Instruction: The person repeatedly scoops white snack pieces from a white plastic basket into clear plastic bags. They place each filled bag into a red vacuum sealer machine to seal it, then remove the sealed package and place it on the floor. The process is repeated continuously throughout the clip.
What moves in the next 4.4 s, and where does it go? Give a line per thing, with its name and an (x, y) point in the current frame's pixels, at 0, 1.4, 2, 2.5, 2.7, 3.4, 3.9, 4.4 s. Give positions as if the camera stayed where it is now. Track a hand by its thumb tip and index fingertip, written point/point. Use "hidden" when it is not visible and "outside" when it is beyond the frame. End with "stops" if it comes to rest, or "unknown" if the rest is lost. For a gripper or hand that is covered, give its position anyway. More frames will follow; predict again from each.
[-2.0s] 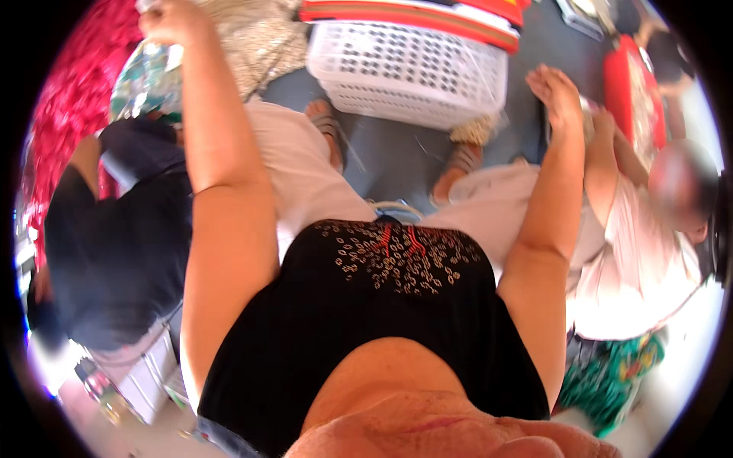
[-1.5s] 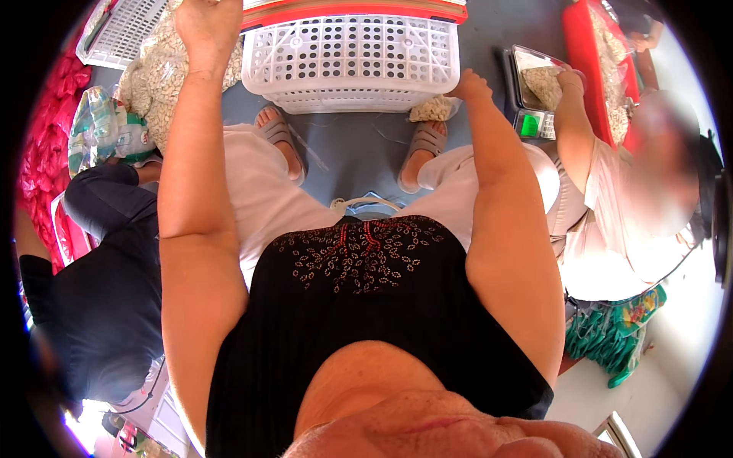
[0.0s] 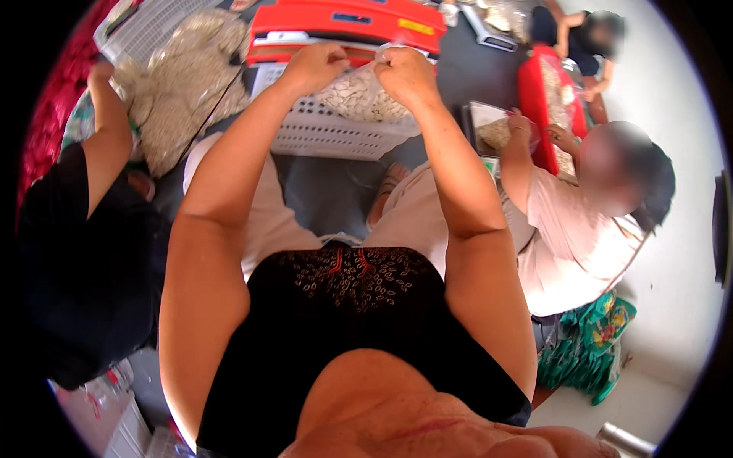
clear bag of white seeds: (366, 94) (369, 95) (368, 70) (356, 71) (351, 70) (348, 70) (344, 73) (350, 96)
left hand: (345, 64)/(340, 58) (362, 73)/(360, 69) (313, 22)/(314, 23) (299, 26)/(299, 26) (292, 28)/(293, 29) (277, 31)/(291, 29) (299, 36)/(300, 40) (287, 40)/(292, 42)
right hand: (377, 61)/(381, 62) (377, 57)/(386, 64) (450, 46)/(441, 54) (443, 57)/(439, 57) (441, 56)/(437, 37) (418, 52)/(419, 48) (420, 54)/(421, 52) (433, 57)/(431, 56)

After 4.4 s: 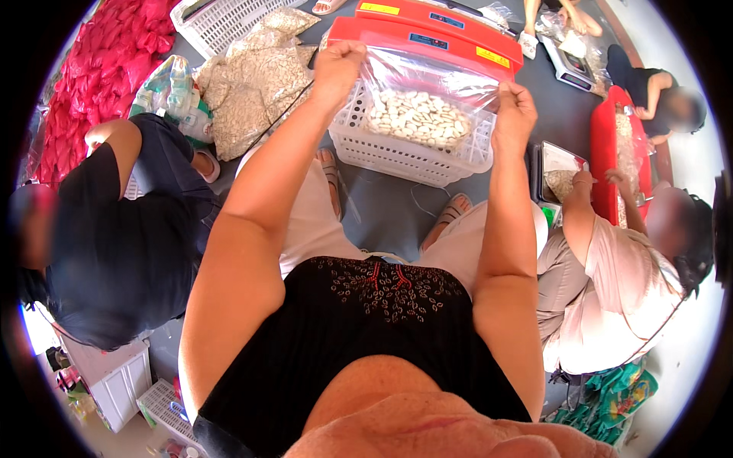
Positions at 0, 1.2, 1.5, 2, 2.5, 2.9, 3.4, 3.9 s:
clear bag of white seeds: (419, 112) (417, 115) (409, 116) (407, 116) (409, 116) (419, 118) (420, 120) (405, 104)
left hand: (363, 48)/(368, 52) (377, 67)/(375, 72) (375, 75)/(375, 77) (376, 76)/(376, 78) (380, 70)/(379, 75) (390, 81)/(385, 79) (384, 89)/(381, 88) (377, 44)/(379, 50)
right hand: (503, 85)/(501, 85) (484, 84)/(489, 83) (437, 85)/(442, 69) (437, 91)/(439, 79) (439, 92)/(440, 79) (478, 93)/(482, 101) (472, 119)/(475, 121) (496, 113)/(495, 116)

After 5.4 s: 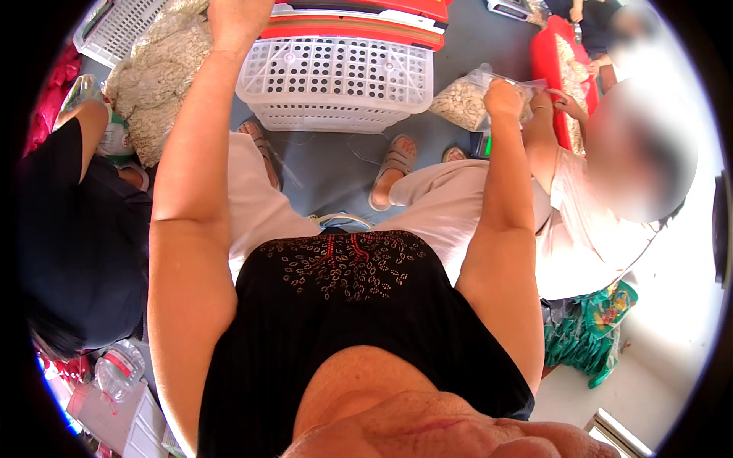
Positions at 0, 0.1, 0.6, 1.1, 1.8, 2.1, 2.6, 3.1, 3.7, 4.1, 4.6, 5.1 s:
clear bag of white seeds: (464, 103) (475, 97) (377, 76) (379, 73) (388, 53) (373, 54) (379, 49) (375, 50) (364, 47) (349, 54) (347, 53) (340, 64)
left hand: outside outside (312, 5)/(306, 7) (390, 43)/(402, 20) (298, 11)/(302, 9) (317, 36)/(335, 26) (313, 23)/(304, 21) (310, 15)/(306, 9) outside/(296, 10) (274, 3)/(278, 10) (284, 10)/(287, 12) (273, 19)/(276, 23)
right hand: (495, 89)/(495, 88) (516, 82)/(514, 82) (435, 28)/(442, 30) (412, 25)/(415, 39) (466, 28)/(467, 39) (454, 26)/(457, 36) (477, 28)/(474, 14) (447, 27)/(443, 24) (449, 23)/(444, 23) (437, 29)/(432, 28) (436, 26)/(433, 26) (415, 24)/(412, 27)

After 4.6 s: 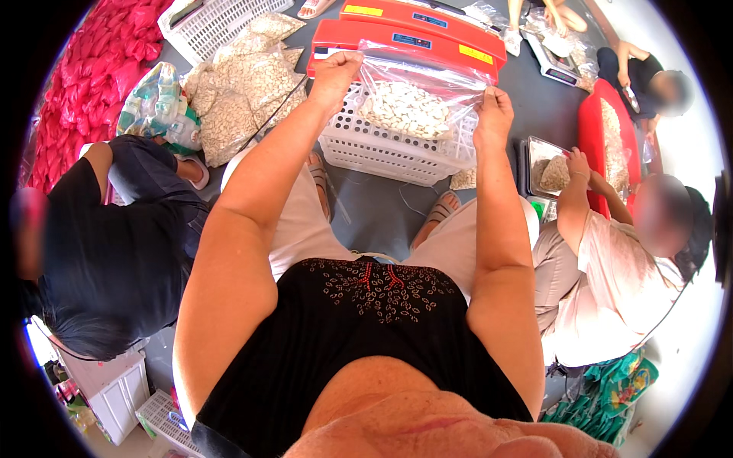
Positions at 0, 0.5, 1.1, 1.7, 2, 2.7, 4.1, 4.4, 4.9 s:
clear bag of white seeds: (407, 105) (401, 115) (397, 113) (396, 112) (386, 111) (383, 114) (396, 116) (385, 106) (258, 75)
left hand: (361, 59)/(363, 61) (351, 64)/(353, 69) (356, 65)/(345, 72) (353, 72)/(355, 73) (352, 77)/(354, 79) (358, 76)/(356, 83) (356, 81)/(355, 83) (341, 54)/(338, 60) (262, 22)/(257, 22)
right hand: (488, 90)/(486, 89) (471, 87)/(468, 90) (460, 85)/(467, 96) (443, 78)/(449, 68) (414, 89)/(422, 66) (409, 90)/(422, 71) (454, 111)/(454, 109) (456, 105)/(453, 106) (494, 152)/(503, 148)

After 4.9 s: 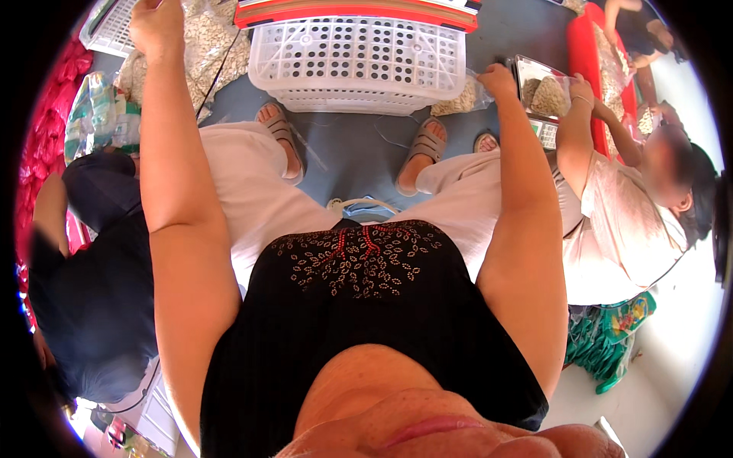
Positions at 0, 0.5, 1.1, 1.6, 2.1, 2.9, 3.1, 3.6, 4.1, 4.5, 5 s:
clear bag of white seeds: (458, 98) (462, 85) (507, 102) (265, 171) (338, 57) (388, 45) (384, 41) (385, 47) (399, 41) stops
left hand: outside outside outside outside (408, 29)/(403, 15) outside outside outside outside stops
right hand: (479, 74)/(489, 69) (476, 85)/(477, 86) (558, 64)/(561, 68) outside/(487, 1) (416, 3)/(409, 13) (501, 6)/outside (483, 11)/outside (472, 8)/outside (493, 24)/outside (476, 15)/(464, 1) (457, 4)/(455, 3)

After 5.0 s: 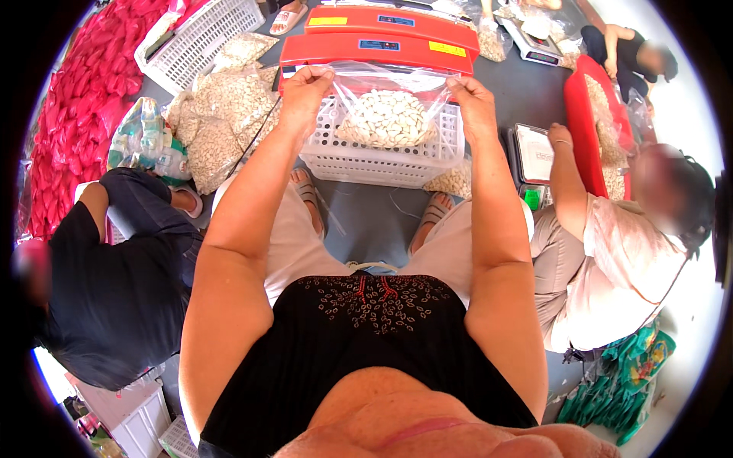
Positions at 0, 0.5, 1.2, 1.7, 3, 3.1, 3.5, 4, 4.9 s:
clear bag of white seeds: (387, 116) (380, 112) (383, 107) (383, 114) (368, 117) (367, 115) (367, 116) (369, 115) (380, 118)
left hand: (330, 72)/(329, 73) (322, 69)/(317, 70) (320, 72)/(319, 76) (335, 81)/(331, 89) (335, 87)/(337, 90) (335, 87)/(337, 90) (333, 88)/(335, 90) (343, 84)/(341, 85) (341, 99)/(343, 97)
right hand: (450, 82)/(449, 81) (437, 84)/(436, 80) (456, 74)/(451, 74) (431, 86)/(437, 96) (388, 93)/(391, 76) (388, 94)/(391, 77) (389, 91)/(391, 78) (396, 87)/(402, 70) (433, 104)/(433, 102)

